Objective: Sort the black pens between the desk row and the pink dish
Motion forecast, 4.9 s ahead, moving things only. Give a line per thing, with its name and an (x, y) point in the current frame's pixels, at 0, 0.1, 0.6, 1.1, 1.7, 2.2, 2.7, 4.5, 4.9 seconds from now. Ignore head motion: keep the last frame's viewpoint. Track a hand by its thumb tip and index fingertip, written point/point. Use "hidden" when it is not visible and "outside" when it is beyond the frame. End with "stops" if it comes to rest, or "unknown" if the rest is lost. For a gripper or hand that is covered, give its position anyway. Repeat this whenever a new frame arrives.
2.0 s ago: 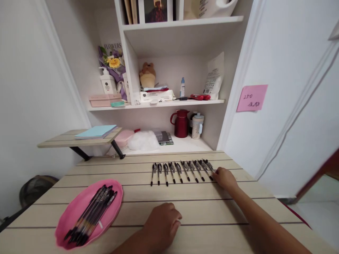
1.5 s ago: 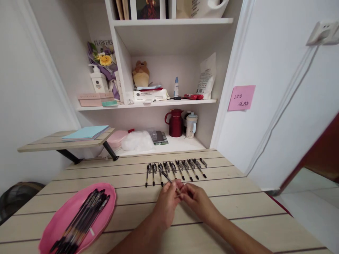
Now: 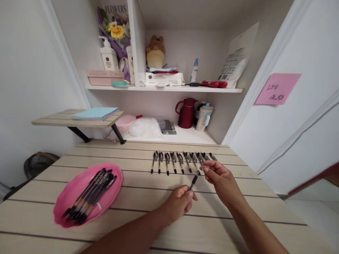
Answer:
right hand: (204, 168)/(203, 164) (203, 169)/(203, 163) (201, 174)/(201, 165) (202, 176)/(198, 167) (203, 175)/(200, 175) (201, 177)/(196, 176) (201, 177)/(197, 176) (202, 179)/(199, 179) (213, 154)/(213, 156)

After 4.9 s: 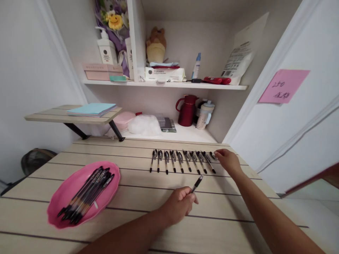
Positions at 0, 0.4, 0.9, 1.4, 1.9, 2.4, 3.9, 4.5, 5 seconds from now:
black gel pen: (195, 186) (195, 184) (195, 184) (196, 184) (193, 186) (191, 186) (90, 188) hidden hidden
pen cap with black clip: (213, 155) (218, 154) (204, 172) (202, 174) (193, 181) (192, 185) hidden hidden hidden
left hand: (195, 196)/(196, 204) (193, 194)/(195, 203) (194, 196)/(196, 203) (194, 195)/(196, 204) (193, 195)/(195, 203) (191, 194)/(194, 200) (82, 187)/(83, 185) (177, 204)/(181, 204) (198, 200)/(198, 200)
right hand: (214, 153)/(214, 155) (215, 157)/(217, 158) (206, 170)/(204, 166) (204, 172)/(203, 169) (196, 180)/(194, 177) (193, 180)/(193, 178) (205, 194)/(206, 197) (212, 175)/(213, 179) (213, 164)/(211, 166)

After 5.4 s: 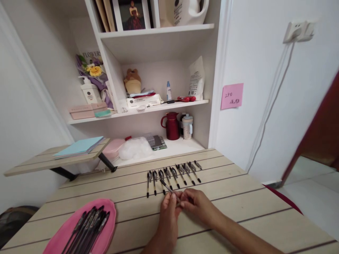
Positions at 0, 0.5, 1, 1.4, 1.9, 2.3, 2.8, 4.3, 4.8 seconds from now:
black gel pen: (171, 190) (177, 195) (181, 194) (186, 194) stops
left hand: (175, 195)/(179, 194) (179, 195)/(182, 201) (184, 198)/(187, 202) (187, 201)/(190, 207) stops
right hand: (184, 201)/(185, 205) (201, 169)/(204, 161) (205, 173)/(202, 172) (191, 173)/(190, 171) (191, 177)/(189, 173) (191, 178)/(190, 172) (190, 181)/(188, 173) (190, 184)/(187, 182) (191, 182)/(189, 181)

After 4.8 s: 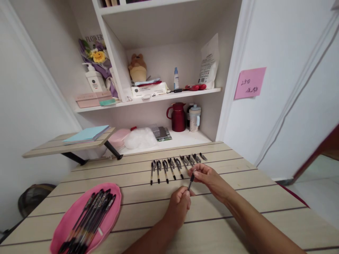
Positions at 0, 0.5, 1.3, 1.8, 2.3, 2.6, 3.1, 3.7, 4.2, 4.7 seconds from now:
black gel pen: (191, 182) (191, 183) (184, 179) (188, 179) (188, 180) (188, 182) (190, 180) (89, 203) (87, 214) hidden
pen cap with black clip: (203, 156) (203, 156) (205, 153) (199, 157) (191, 169) (190, 171) (194, 172) hidden hidden hidden
left hand: (190, 193)/(193, 198) (191, 193)/(194, 198) (183, 186)/(188, 192) (187, 188)/(191, 194) (188, 189)/(192, 195) (188, 191)/(191, 197) (188, 191)/(190, 191) (83, 215)/(85, 216) (81, 218)/(84, 216) (124, 205)/(130, 204)
right hand: (195, 173)/(193, 172) (195, 174)/(192, 174) (202, 156)/(205, 157) (198, 159)/(198, 157) (189, 173)/(188, 170) (188, 175)/(188, 173) (199, 166)/(198, 170) (217, 184)/(217, 185) (216, 185)/(218, 186) (211, 174)/(213, 180)

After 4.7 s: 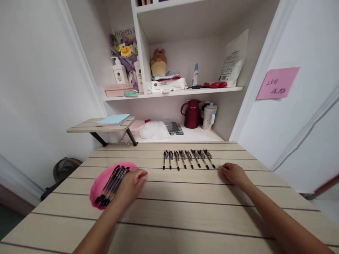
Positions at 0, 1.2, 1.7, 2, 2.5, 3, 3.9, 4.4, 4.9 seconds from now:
black gel pen: (211, 162) (187, 178) (196, 174) (198, 176) stops
left hand: (145, 177)/(149, 177) (189, 170)/(191, 176) (194, 176)/(197, 182) (197, 178)/(199, 185) stops
right hand: (221, 168)/(222, 173) (213, 157)/(217, 152) (214, 162)/(211, 160) (208, 157)/(207, 155) (207, 159)/(206, 156) (204, 163)/(205, 158) (203, 165)/(201, 165) (204, 165)/(204, 167) (203, 165)/(199, 163)

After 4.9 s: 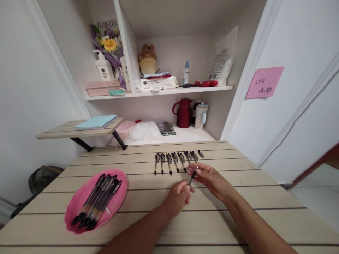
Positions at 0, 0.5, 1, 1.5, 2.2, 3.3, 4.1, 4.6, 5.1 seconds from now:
black gel pen: (192, 179) (192, 180) (192, 179) (190, 178) (191, 177) (190, 178) (157, 174) (99, 193) hidden
pen cap with black clip: (201, 154) (201, 154) (201, 154) (200, 152) (203, 157) (193, 169) hidden hidden hidden
left hand: (190, 187)/(193, 194) (190, 187)/(193, 193) (190, 187)/(193, 193) (190, 184)/(192, 192) (190, 185)/(193, 192) (189, 185)/(191, 192) (155, 181)/(157, 183) (97, 195)/(96, 196) (167, 203)/(169, 204)
right hand: (196, 171)/(192, 168) (196, 171)/(194, 168) (196, 171)/(197, 173) (200, 152)/(201, 151) (201, 160)/(200, 157) (190, 175)/(189, 173) (198, 187)/(202, 194) (197, 188)/(200, 194) (207, 167)/(207, 170)

